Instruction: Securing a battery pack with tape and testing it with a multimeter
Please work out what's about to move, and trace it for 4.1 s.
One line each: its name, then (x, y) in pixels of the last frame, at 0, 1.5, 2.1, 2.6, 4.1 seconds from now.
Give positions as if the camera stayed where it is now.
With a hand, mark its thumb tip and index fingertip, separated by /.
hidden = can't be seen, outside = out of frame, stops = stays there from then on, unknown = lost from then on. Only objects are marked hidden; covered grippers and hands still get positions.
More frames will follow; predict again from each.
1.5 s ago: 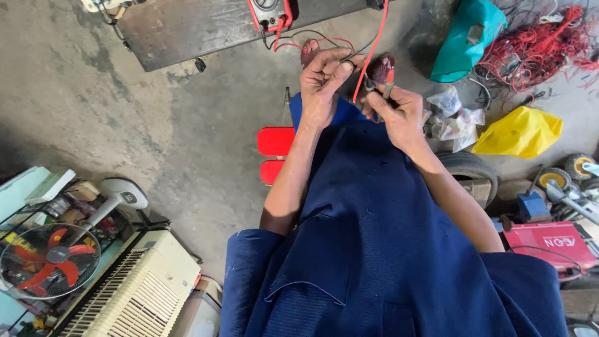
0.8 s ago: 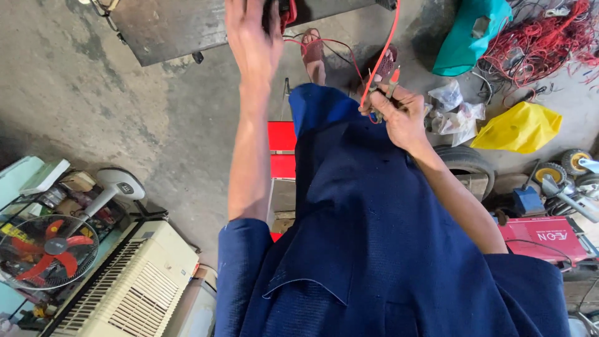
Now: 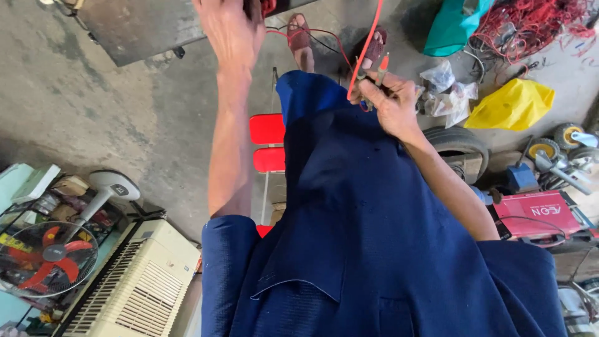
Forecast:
red multimeter probe: (382, 71) (371, 75) (392, 59) outside outside
black multimeter probe: (361, 82) (353, 81) (351, 80) (347, 71) (341, 67)
black battery lead wire: hidden (355, 48) (354, 33) (354, 21) (350, 13)
left hand: outside (339, 72)/(340, 61) (336, 63)/(332, 53) (325, 51)/(323, 41) (327, 53)/(326, 48)
right hand: (361, 81)/(355, 88) (351, 87)/(351, 86) (369, 70)/(362, 78) outside outside

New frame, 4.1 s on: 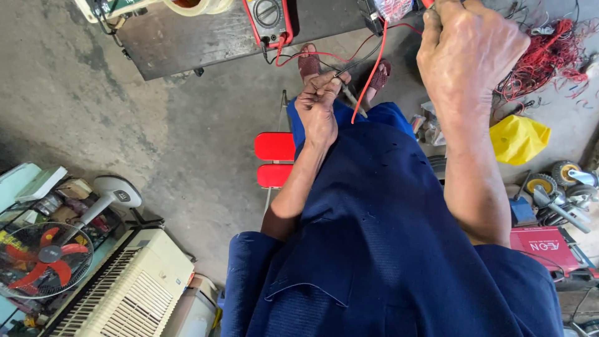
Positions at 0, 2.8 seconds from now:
right hand: (430, 16)/(442, 14) (457, 1)/(460, 15)

